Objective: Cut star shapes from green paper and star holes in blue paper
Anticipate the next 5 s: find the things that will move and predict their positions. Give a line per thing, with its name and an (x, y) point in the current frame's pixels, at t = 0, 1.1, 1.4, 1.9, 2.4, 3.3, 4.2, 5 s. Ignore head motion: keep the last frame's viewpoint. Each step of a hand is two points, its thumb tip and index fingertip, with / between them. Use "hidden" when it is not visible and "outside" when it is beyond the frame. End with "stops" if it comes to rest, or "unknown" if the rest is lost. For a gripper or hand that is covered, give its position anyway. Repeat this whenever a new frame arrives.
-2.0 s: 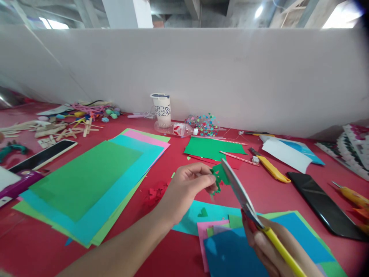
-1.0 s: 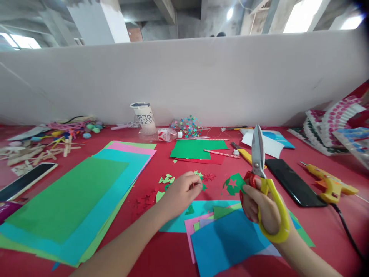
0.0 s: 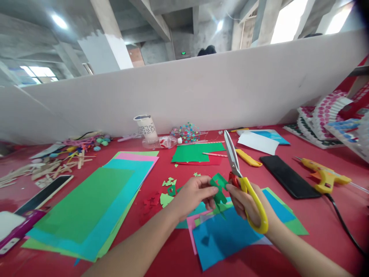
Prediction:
yellow-handled scissors: (241, 179) (241, 178) (242, 178) (225, 195) (225, 194) (225, 185) (215, 167) (233, 168)
dark green paper scrap with cutouts: (219, 188) (170, 184) stops
long blue paper strip: (236, 229) (236, 228) (244, 226) (200, 158) (202, 133) (218, 145) (214, 149) (219, 153)
small blue paper square: hidden hidden hidden hidden hidden hidden (193, 159) (212, 178)
left hand: (219, 189)/(219, 193) (215, 250)/(214, 224) (210, 227)/(213, 214) (182, 173)/(177, 166) (180, 156)/(177, 152) (199, 162)/(196, 160) (190, 158)/(189, 154) (213, 168)/(210, 162)
right hand: (222, 186)/(220, 184) (222, 185)/(221, 182) (224, 182)/(221, 185) (215, 207)/(225, 211) (215, 206)/(227, 211) (217, 186)/(224, 205) (204, 177)/(204, 175) unknown

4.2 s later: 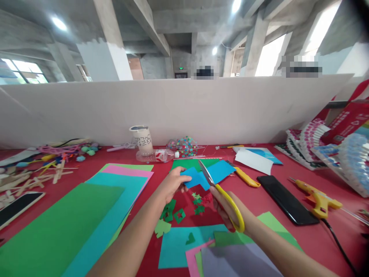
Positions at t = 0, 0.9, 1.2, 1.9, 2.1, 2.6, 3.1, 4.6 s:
yellow-handled scissors: (217, 187) (235, 188) (241, 189) (241, 191) (241, 191) (240, 198) (248, 195) (238, 213)
long blue paper strip: (220, 171) (220, 173) (219, 174) (206, 160) (196, 171) stops
small blue paper square: (195, 178) (213, 200) (219, 207) (219, 208) (218, 208) (214, 216) (221, 208) (209, 221)
left hand: (193, 178)/(190, 172) (215, 188)/(211, 181) (217, 185)/(215, 178) (198, 169)/(201, 169) (204, 179)/(205, 180) (217, 217)/(217, 220) (207, 211)/(207, 215) (217, 222)/(218, 237)

